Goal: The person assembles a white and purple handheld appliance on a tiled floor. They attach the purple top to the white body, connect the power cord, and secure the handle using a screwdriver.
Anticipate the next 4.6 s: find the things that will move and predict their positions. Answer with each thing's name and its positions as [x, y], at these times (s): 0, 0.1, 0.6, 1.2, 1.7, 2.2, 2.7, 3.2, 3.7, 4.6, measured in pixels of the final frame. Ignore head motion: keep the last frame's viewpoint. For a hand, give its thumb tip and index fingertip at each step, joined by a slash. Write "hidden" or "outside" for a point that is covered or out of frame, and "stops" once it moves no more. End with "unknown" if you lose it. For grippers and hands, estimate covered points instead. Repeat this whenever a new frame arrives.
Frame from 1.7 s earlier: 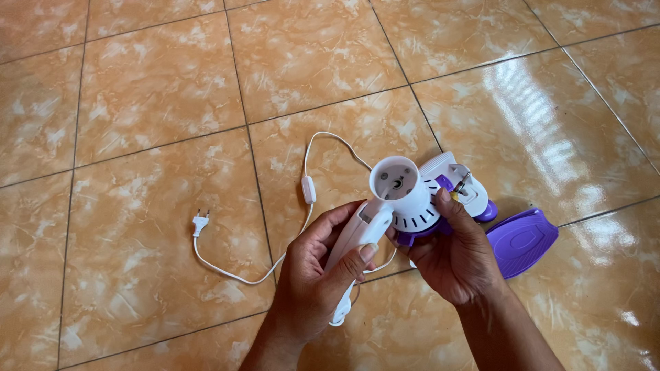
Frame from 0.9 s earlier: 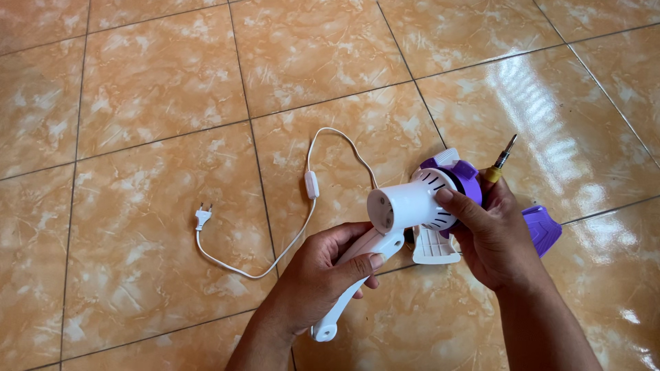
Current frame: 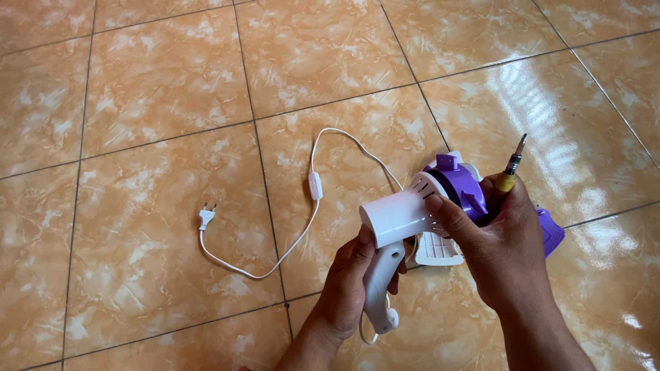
white and purple fan body with arm and cord: [397, 232] [396, 233] [394, 235] [385, 230] [395, 247] [371, 228] [335, 213] [336, 214] [338, 213] [345, 212]
red and yellow screwdriver: [505, 180] [504, 182] [501, 184] [489, 185] [500, 182] [540, 181] [393, 237] [393, 240] [382, 234] [376, 243]
left hand: [363, 227]/[404, 249] [361, 226]/[406, 248] [365, 226]/[397, 242] [356, 221]/[389, 242] [378, 255]/[407, 260] [355, 241]/[389, 230] [324, 225]/[338, 196] [323, 223]/[344, 196] [328, 220]/[342, 193] [336, 225]/[343, 208]
right hand: [434, 201]/[471, 196] [432, 203]/[469, 198] [433, 202]/[463, 197] [431, 202]/[445, 184] [435, 208]/[462, 192] [544, 190]/[504, 201] [397, 252]/[389, 226] [397, 255]/[390, 230] [397, 252]/[386, 230] [377, 257]/[375, 240]

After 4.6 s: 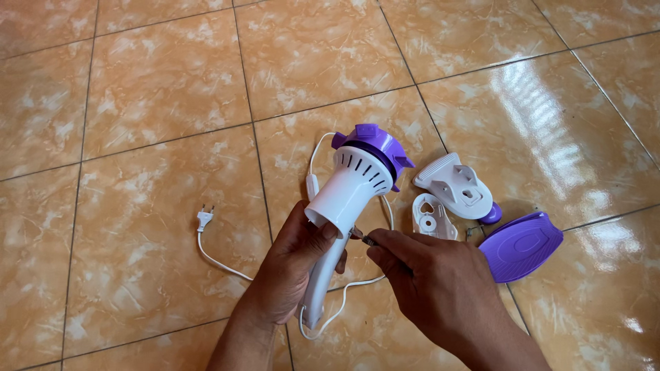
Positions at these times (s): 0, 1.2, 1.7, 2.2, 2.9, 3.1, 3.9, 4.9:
white and purple fan body with arm and cord: [340, 211] [339, 210] [318, 198] [340, 218] [345, 212] [351, 189] [328, 243] outside
red and yellow screwdriver: [371, 242] [367, 242] [366, 249] [410, 227] [410, 225] [420, 227] outside hidden
left hand: [330, 224]/[338, 207] [333, 224]/[339, 205] [319, 209]/[320, 199] [265, 194]/[245, 156] [271, 191]/[251, 167] [278, 203]/[282, 187] [342, 319]/[363, 275] outside
right hand: [371, 256]/[371, 239] [375, 240]/[372, 254] [328, 279]/[361, 254] [412, 266]/[382, 240] [414, 263]/[387, 229] [388, 261]/[401, 227] outside/[435, 355] outside

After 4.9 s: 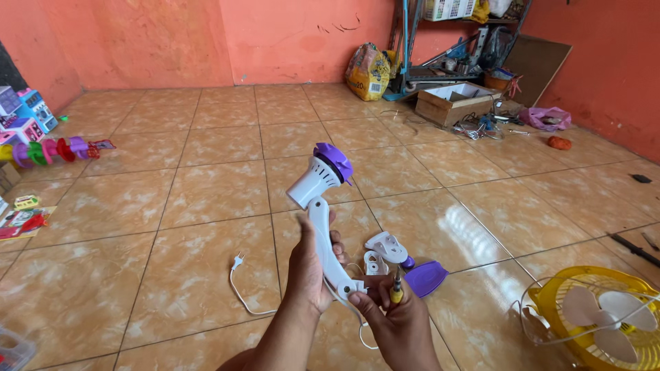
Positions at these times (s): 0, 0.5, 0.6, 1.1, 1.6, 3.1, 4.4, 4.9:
white and purple fan body with arm and cord: [318, 209] [315, 219] [312, 215] [297, 208] [296, 205] [300, 210] stops
red and yellow screwdriver: [396, 294] [370, 283] [387, 267] [378, 306] [381, 317] stops
white clamp half with heart cutout: [375, 265] [375, 265] [375, 265] [375, 265] [375, 265] [451, 225] [376, 267] [376, 267]
white clamp base with grid underside: [387, 246] [387, 246] [387, 246] [387, 246] [387, 246] [387, 246] [387, 246] [394, 229]
left hand: [299, 217]/[335, 214] [323, 230]/[326, 233] [320, 224]/[323, 229] [306, 215]/[307, 218] stops
right hand: [357, 295]/[382, 301] [350, 285]/[360, 277] [384, 276]/[384, 270] [379, 319]/[385, 318] [387, 303]/[386, 285] [445, 251]/[449, 250] [392, 256]/[408, 234] [394, 229]/[405, 223]

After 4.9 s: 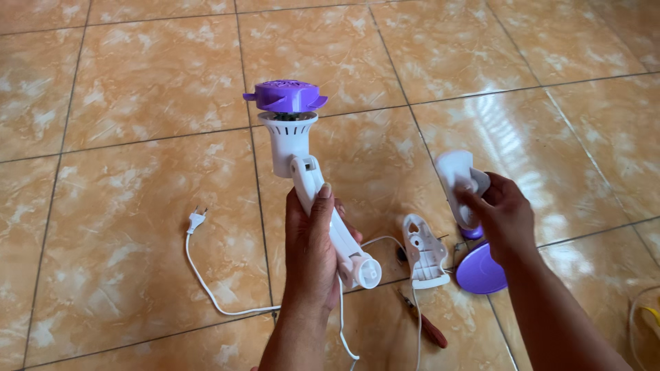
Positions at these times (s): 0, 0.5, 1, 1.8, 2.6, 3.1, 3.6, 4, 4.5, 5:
white and purple fan body with arm and cord: [305, 172] [329, 169] [345, 176] [338, 176] [326, 173] [321, 175] [320, 176] [314, 177] [307, 174] [306, 178]
white clamp half with heart cutout: [425, 253] [425, 253] [425, 253] [425, 253] [425, 253] [425, 253] [428, 245] [446, 237] [427, 284] [411, 275]
white clamp base with grid underside: [460, 188] [567, 234] [487, 219] [527, 219] [519, 255] [518, 277] stops
left hand: [324, 190]/[327, 192] [349, 191]/[349, 193] [360, 198]/[360, 199] [354, 197]/[353, 199] [344, 194]/[341, 192] [340, 193]/[336, 188] [339, 194]/[334, 191] [334, 195]/[331, 192] [336, 196]/[319, 180] [338, 195]/[308, 174]
right hand: [465, 190]/[478, 175] [619, 224]/[546, 199] [486, 235]/[509, 213] [535, 215]/[555, 211] [500, 248]/[563, 259] [460, 246]/[487, 238] [416, 252]/[450, 237] [478, 228]/[438, 216] [452, 250]/[408, 244] [425, 256]/[397, 277]

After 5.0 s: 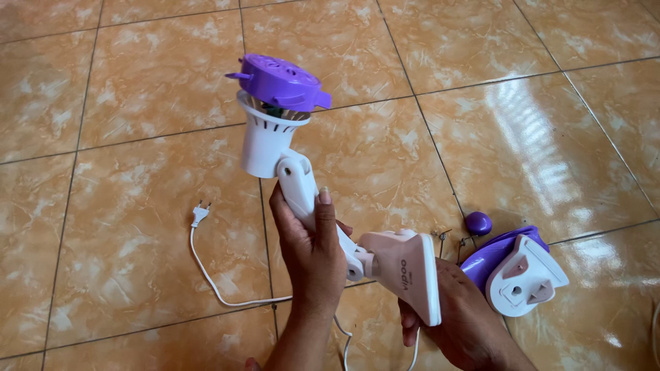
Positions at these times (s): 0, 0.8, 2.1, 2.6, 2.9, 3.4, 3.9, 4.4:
white and purple fan body with arm and cord: [293, 175] [312, 179] [304, 184] [296, 190] [312, 182] [307, 182] [288, 178] [293, 179]
white clamp half with heart cutout: [403, 273] [371, 248] [351, 258] [374, 245] [364, 242] [385, 242] [344, 241] [348, 249]
left hand: [323, 193]/[296, 171] [338, 206]/[295, 177] [323, 205]/[329, 203] [316, 208]/[318, 201] [320, 203]/[332, 203] [314, 200]/[328, 201] [299, 191]/[315, 194] [303, 192]/[319, 194]
right hand: [419, 253]/[392, 274] [399, 274]/[391, 263] [359, 315]/[409, 217] [356, 295]/[409, 221] [358, 299]/[395, 213] [344, 300]/[383, 216] [431, 236]/[430, 221] [399, 255]/[395, 237]

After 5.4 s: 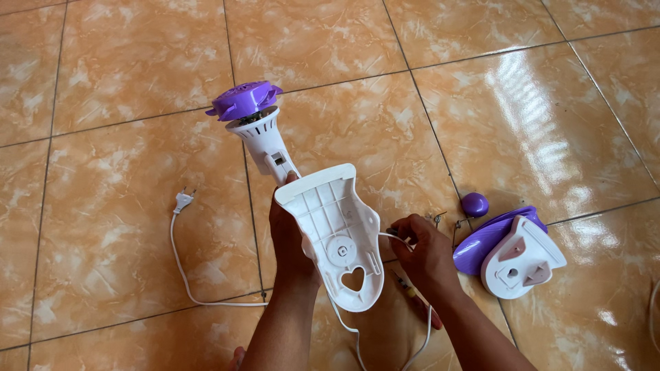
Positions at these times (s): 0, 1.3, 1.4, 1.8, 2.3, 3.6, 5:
white and purple fan body with arm and cord: [277, 163] [276, 164] [277, 163] [276, 164] [271, 164] [266, 174] [281, 171]
white clamp half with heart cutout: [333, 236] [336, 236] [336, 236] [334, 238] [333, 235] [343, 219] [342, 233]
small black disc: hidden hidden [400, 218] [435, 238] [397, 230] [360, 236] [356, 251]
left hand: [290, 177]/[306, 180] [288, 178]/[304, 181] [289, 177]/[304, 182] [291, 178]/[306, 182] [289, 180]/[303, 184] [282, 189]/[297, 190] [296, 186]/[312, 190]
right hand: [393, 242]/[397, 231] [388, 236]/[390, 227] [396, 224]/[402, 217] [431, 232]/[449, 246] [408, 244]/[422, 223] [364, 251]/[368, 228] [361, 270]/[362, 240]

